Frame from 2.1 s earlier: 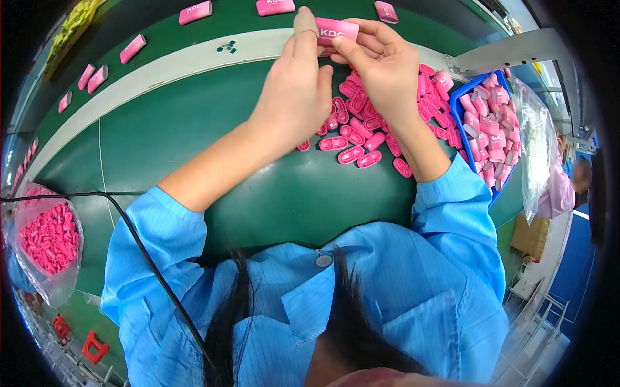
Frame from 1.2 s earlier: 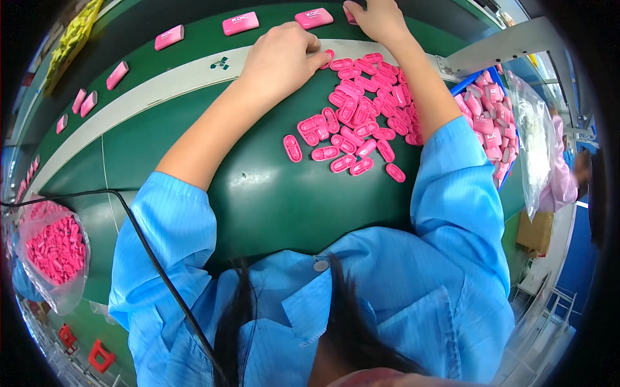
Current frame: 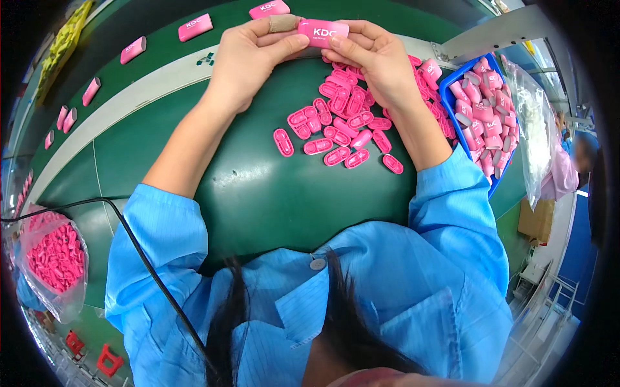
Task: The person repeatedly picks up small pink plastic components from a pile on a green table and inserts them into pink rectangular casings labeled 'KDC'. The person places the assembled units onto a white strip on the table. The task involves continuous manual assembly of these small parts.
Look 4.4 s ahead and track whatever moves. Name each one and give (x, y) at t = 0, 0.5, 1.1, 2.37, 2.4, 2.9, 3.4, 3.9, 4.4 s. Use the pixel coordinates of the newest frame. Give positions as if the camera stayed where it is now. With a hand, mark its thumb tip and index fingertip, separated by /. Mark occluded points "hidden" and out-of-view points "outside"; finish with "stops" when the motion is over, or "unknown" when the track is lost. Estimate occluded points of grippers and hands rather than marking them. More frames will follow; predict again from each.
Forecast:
pink KDC casing: (324, 33) (322, 31) (347, 8) stops
pink KDC casing: hidden hidden hidden (424, 49) (403, 42) (379, 38) (389, 44) (396, 47) (360, 15)
pink KDC casing: (431, 71) (431, 71) (431, 71) (431, 71) (431, 71) (431, 71) (431, 71) (431, 71) (451, 85)
small pink oval insert: hidden hidden hidden (335, 32) (335, 31) (355, 29) (368, 38) hidden hidden
left hand: (305, 39)/(301, 25) (304, 53)/(302, 31) (310, 112)/(317, 98) (333, 35)/(336, 30) (334, 35)/(337, 30) (357, 36)/(354, 24) (370, 45)/(366, 30) (381, 54)/(380, 27) (352, 15)/outside
right hand: (337, 37)/(333, 27) (331, 31)/(330, 20) (322, 166)/(316, 158) (426, 62)/(426, 46) (403, 52)/(400, 37) (380, 43)/(372, 32) (391, 51)/(386, 36) (391, 53)/(388, 42) (465, 79)/(470, 73)

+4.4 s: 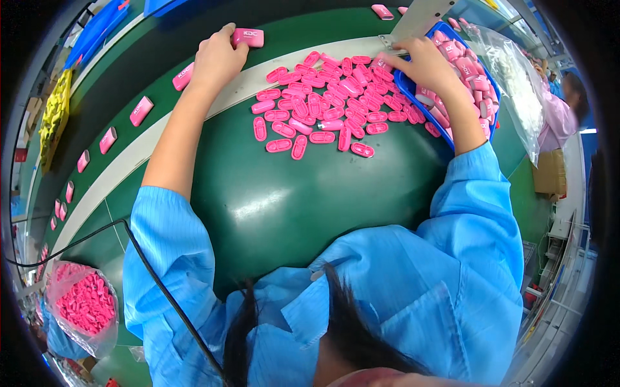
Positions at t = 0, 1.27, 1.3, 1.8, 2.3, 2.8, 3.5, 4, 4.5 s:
pink KDC casing: (248, 38) (207, 59) stops
pink KDC casing: (384, 64) (287, 57) (288, 56) (292, 57) (289, 58) (207, 59) stops
pink KDC casing: hidden (368, 12) (368, 12) (368, 12) (368, 12) (344, 20) (302, 38) (294, 51) (293, 52)
small pink oval insert: hidden (261, 54) (264, 54) (274, 58) hidden hidden hidden hidden hidden
small pink oval insert: hidden hidden hidden hidden hidden (291, 87) (282, 58) (267, 53) (267, 57)
left hand: (240, 42)/(229, 25) (264, 62)/(264, 51) (267, 62)/(266, 51) (278, 68)/(270, 51) (284, 74)/(276, 45) (296, 85)/(286, 73) (290, 63)/(283, 56) (271, 58)/(272, 50) (275, 64)/(273, 54)
right hand: (386, 55)/(393, 46) (292, 59)/(286, 49) (293, 59)/(287, 49) (301, 62)/(294, 49) (298, 63)/(295, 45) (296, 23)/(302, 7) (298, 47)/(291, 38) (289, 56)/(285, 50) (291, 58)/(284, 48)

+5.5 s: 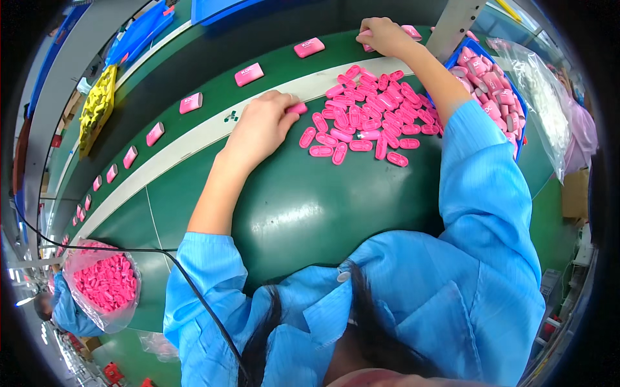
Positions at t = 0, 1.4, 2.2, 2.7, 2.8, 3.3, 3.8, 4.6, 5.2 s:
pink KDC casing: (367, 41) (321, 45) stops
pink KDC casing: (412, 32) (412, 32) (331, 62) (334, 71) (334, 70) (333, 71) (363, 39) stops
pink KDC casing: hidden (424, 34) (424, 34) (424, 34) (424, 34) (424, 34) (424, 34) (372, 68) (371, 69)
small pink oval insert: hidden hidden hidden hidden hidden hidden (338, 113) (340, 89) (333, 67)
left hand: (295, 114)/(297, 103) (296, 101)/(289, 70) (308, 80)/(303, 63) (317, 79)/(311, 66) (316, 81)/(310, 66) (320, 84)/(315, 72) (339, 117)/(324, 107) (338, 82)/(343, 73) (339, 71)/(333, 60)
right hand: (361, 36)/(363, 33) (324, 46)/(326, 33) (330, 64)/(324, 55) (334, 73)/(329, 63) (335, 73)/(329, 61) (336, 78)/(329, 62) (364, 26)/(366, 27) (353, 79)/(346, 64) (356, 74)/(350, 66)

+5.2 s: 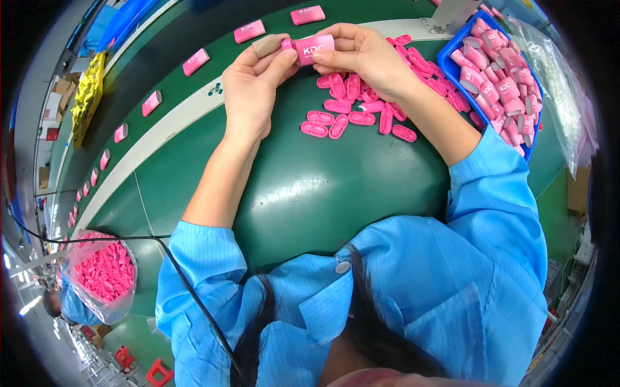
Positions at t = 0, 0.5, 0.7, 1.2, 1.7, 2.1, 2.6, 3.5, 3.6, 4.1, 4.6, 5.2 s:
pink KDC casing: (314, 49) (319, 46) (321, 47) (349, 2) (304, 17) stops
pink KDC casing: hidden hidden hidden outside outside (331, 34) (326, 40) outside stops
pink KDC casing: hidden hidden hidden hidden hidden hidden hidden hidden outside outside (353, 25) (352, 31)
small pink oval insert: hidden hidden hidden (335, 78) (319, 50) (303, 36) (306, 39) hidden hidden hidden hidden hidden
small pink oval insert: hidden hidden hidden hidden hidden hidden hidden hidden hidden (329, 45) (316, 31) hidden
left hand: (292, 50)/(289, 37) (303, 56)/(297, 41) (312, 61)/(298, 39) (351, 78)/(334, 68) (323, 55)/(320, 37) (305, 42)/(307, 38) (314, 47)/(307, 37) (337, 51)/(341, 46) (333, 56)/(335, 49) (333, 53)/(328, 43) (321, 36)/(320, 30) (332, 52)/(319, 31)
right hand: (315, 52)/(311, 42) (326, 50)/(320, 38) (325, 53)/(323, 36) (350, 2)/(350, 1) outside (335, 41)/(327, 33) (333, 46)/(328, 34) outside outside outside (348, 32)/(341, 27) (351, 40)/(345, 27)

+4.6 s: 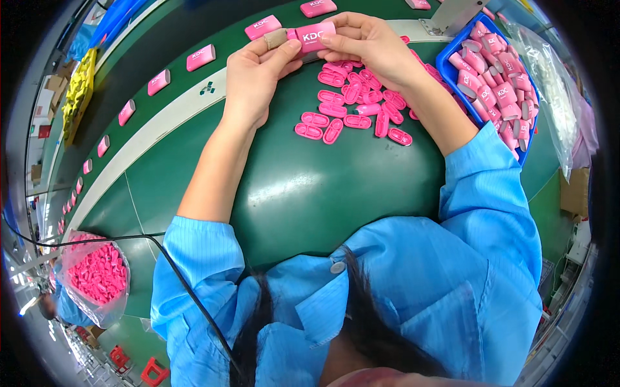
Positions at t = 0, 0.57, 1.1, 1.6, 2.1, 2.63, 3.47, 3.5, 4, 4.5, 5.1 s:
pink KDC casing: (316, 37) (317, 42) (350, 2) (304, 11) stops
pink KDC casing: hidden hidden hidden (390, 2) (340, 30) (338, 33) (334, 25) (335, 16) (357, 2) stops
pink KDC casing: hidden hidden hidden hidden hidden hidden outside outside outside (341, 35) (355, 30)
small pink oval insert: hidden hidden hidden (342, 79) (314, 41) (304, 33) hidden hidden hidden hidden hidden
small pink oval insert: hidden hidden hidden hidden hidden hidden hidden hidden (337, 86) (317, 42) (315, 35)
left hand: (296, 41)/(297, 33) (307, 58)/(295, 35) (342, 72)/(348, 59) (347, 84)/(354, 62) (319, 49)/(318, 40) (309, 40)/(307, 28) (329, 57)/(314, 26) (328, 55)/(315, 24) (335, 92)/(338, 79) (321, 48)/(317, 37) (320, 40)/(318, 30)
right hand: (325, 36)/(319, 30) (327, 45)/(322, 30) (355, 1)/outside (391, 5)/outside (335, 46)/(334, 35) (335, 38)/(328, 30) (339, 28)/(334, 18) (340, 23)/(333, 16) outside (342, 37)/(337, 33) (357, 32)/(347, 26)

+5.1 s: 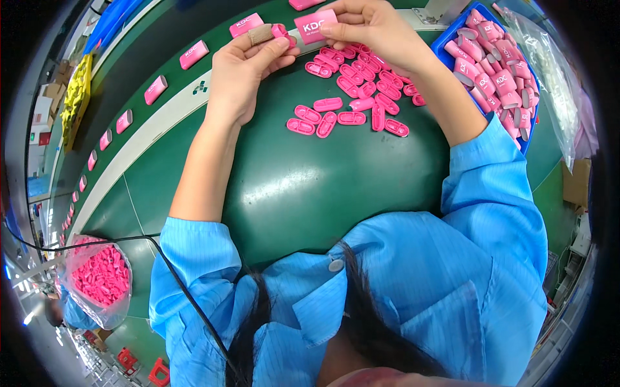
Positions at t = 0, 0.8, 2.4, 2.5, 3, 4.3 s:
pink KDC casing: (316, 26) (309, 35) (299, 5) stops
pink KDC casing: hidden hidden (313, 35) (316, 33) (317, 34) outside
left hand: (286, 40)/(286, 29) (298, 51)/(287, 29) (298, 42)/(289, 25) (303, 41)/(296, 26) (310, 50)/(296, 22) (305, 65)/(290, 42)
right hand: (323, 27)/(314, 22) (323, 39)/(316, 22) (322, 35)/(315, 28) (322, 35)/(315, 26) (327, 35)/(322, 21) outside

